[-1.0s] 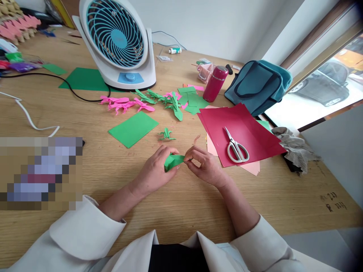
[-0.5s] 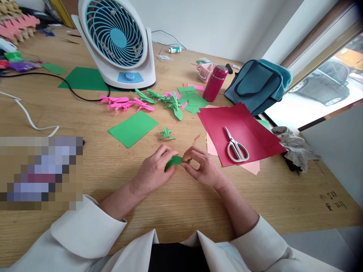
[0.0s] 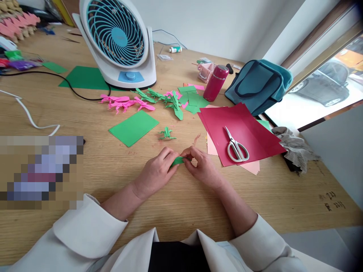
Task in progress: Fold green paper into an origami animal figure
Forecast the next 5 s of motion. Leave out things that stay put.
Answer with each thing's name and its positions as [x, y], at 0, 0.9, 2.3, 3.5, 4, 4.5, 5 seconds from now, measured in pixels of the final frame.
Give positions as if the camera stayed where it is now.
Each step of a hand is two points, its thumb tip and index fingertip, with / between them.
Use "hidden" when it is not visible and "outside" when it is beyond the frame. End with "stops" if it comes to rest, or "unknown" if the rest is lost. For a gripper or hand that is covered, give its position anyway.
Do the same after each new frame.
left hand: [176, 163]/[180, 159] [172, 158]/[174, 157] [174, 159]/[175, 161] [174, 161]/[181, 157] [172, 158]/[175, 159] [173, 158]/[181, 158] [175, 159]/[186, 153]
right hand: [186, 160]/[182, 159] [182, 159]/[181, 158] [181, 159]/[180, 159] [180, 164]/[176, 166] [181, 161]/[177, 161] [177, 162]/[180, 158] [174, 163]/[181, 155]

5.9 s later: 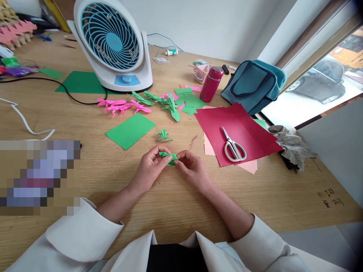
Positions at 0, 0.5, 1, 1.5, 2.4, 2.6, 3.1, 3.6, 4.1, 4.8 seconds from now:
folded green origami paper: [171, 159] [177, 162] [176, 165] [173, 160] [174, 159] [174, 160] [172, 162] [172, 158] [170, 158] [175, 157]
left hand: [173, 156]/[169, 155] [172, 158]/[172, 160] [171, 159]/[173, 164] [166, 153]/[165, 158] [172, 157]/[171, 158] [172, 158]/[171, 161] [170, 159]/[172, 163] [168, 153]/[165, 157] [168, 153]/[167, 156] [174, 160]/[172, 149]
right hand: [173, 162]/[176, 162] [178, 161]/[176, 163] [178, 163]/[175, 165] [181, 158]/[180, 162] [180, 156]/[182, 161] [179, 158]/[181, 162] [177, 159]/[179, 163] [180, 155]/[180, 159] [179, 158]/[180, 161] [175, 161]/[179, 161]

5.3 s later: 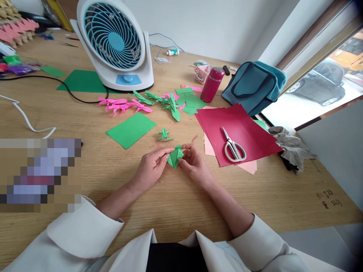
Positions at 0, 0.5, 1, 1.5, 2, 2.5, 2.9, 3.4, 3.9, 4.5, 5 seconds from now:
folded green origami paper: [175, 157] [175, 162] [177, 158] [178, 157] [181, 159] [173, 167] [172, 168] [172, 170] [171, 173] stops
left hand: [170, 154]/[175, 152] [171, 154]/[176, 148] [179, 165]/[178, 150] [174, 162]/[178, 164] [173, 167]/[181, 163] [172, 153]/[177, 152] [173, 155]/[181, 147] [176, 157]/[182, 163] [177, 162]/[182, 167] [178, 164]/[181, 170] [178, 164]/[181, 172]
right hand: [177, 160]/[180, 150] [180, 163]/[176, 157] [181, 153]/[185, 154] [181, 153]/[183, 155] [181, 153]/[183, 157] [177, 159]/[179, 161] [176, 161]/[177, 162] [179, 162]/[180, 163] [180, 161]/[180, 162] [182, 160]/[182, 164] [182, 160]/[182, 165]

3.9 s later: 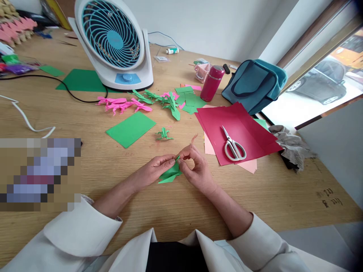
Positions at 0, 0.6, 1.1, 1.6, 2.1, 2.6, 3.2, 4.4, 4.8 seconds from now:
folded green origami paper: [171, 172] [172, 173] [172, 173] [173, 174] [171, 173] [171, 174] [170, 175] [172, 175] [177, 166]
left hand: [177, 161]/[182, 166] [178, 163]/[181, 170] [178, 163]/[181, 171] [180, 168]/[182, 170] [182, 165]/[183, 165] [179, 164]/[185, 166] [179, 164]/[179, 173] [179, 163]/[174, 173] [177, 159]/[180, 158]

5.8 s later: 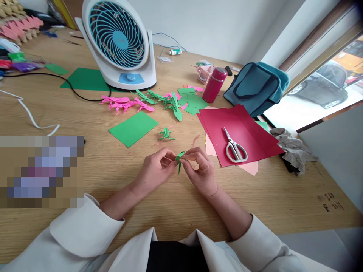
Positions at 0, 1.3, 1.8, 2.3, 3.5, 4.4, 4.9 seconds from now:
left hand: [179, 162]/[175, 159] [175, 155]/[171, 158] [176, 157]/[175, 156] [174, 158]/[175, 160] [173, 159]/[175, 163] [174, 161]/[176, 166] [177, 163]/[175, 169]
right hand: [182, 160]/[183, 162] [181, 163]/[178, 157] [179, 157]/[180, 158] [180, 157]/[181, 159] [183, 156]/[184, 158] [178, 159]/[181, 161] [186, 151]/[188, 152]

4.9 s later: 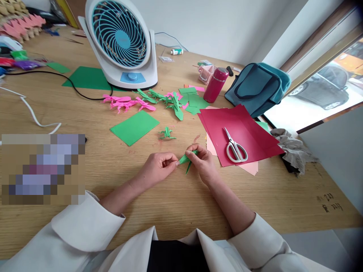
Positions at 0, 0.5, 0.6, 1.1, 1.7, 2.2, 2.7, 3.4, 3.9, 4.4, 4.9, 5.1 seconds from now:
folded green origami paper: [187, 159] [184, 149] [184, 149] [175, 158] [176, 161] [174, 156] [175, 155] [173, 153] [172, 154] [171, 157] [167, 161] [168, 160]
left hand: [178, 162]/[176, 169] [183, 160]/[181, 166] [182, 160]/[181, 166] [176, 153]/[170, 161] [177, 156]/[169, 164] [176, 152]/[170, 158] [175, 154]/[167, 161] [176, 152]/[166, 160] [175, 150]/[165, 159] [176, 152]/[170, 157] [173, 151]/[166, 159] [174, 152]/[167, 159]
right hand: [187, 151]/[189, 152] [180, 154]/[179, 164] [180, 155]/[179, 164] [172, 164]/[178, 173] [171, 166]/[176, 173] [173, 164]/[179, 173] [174, 164]/[175, 174] [172, 165]/[178, 175] [171, 166]/[178, 176] [169, 172]/[173, 179] [170, 170]/[174, 177] [175, 163]/[177, 161]

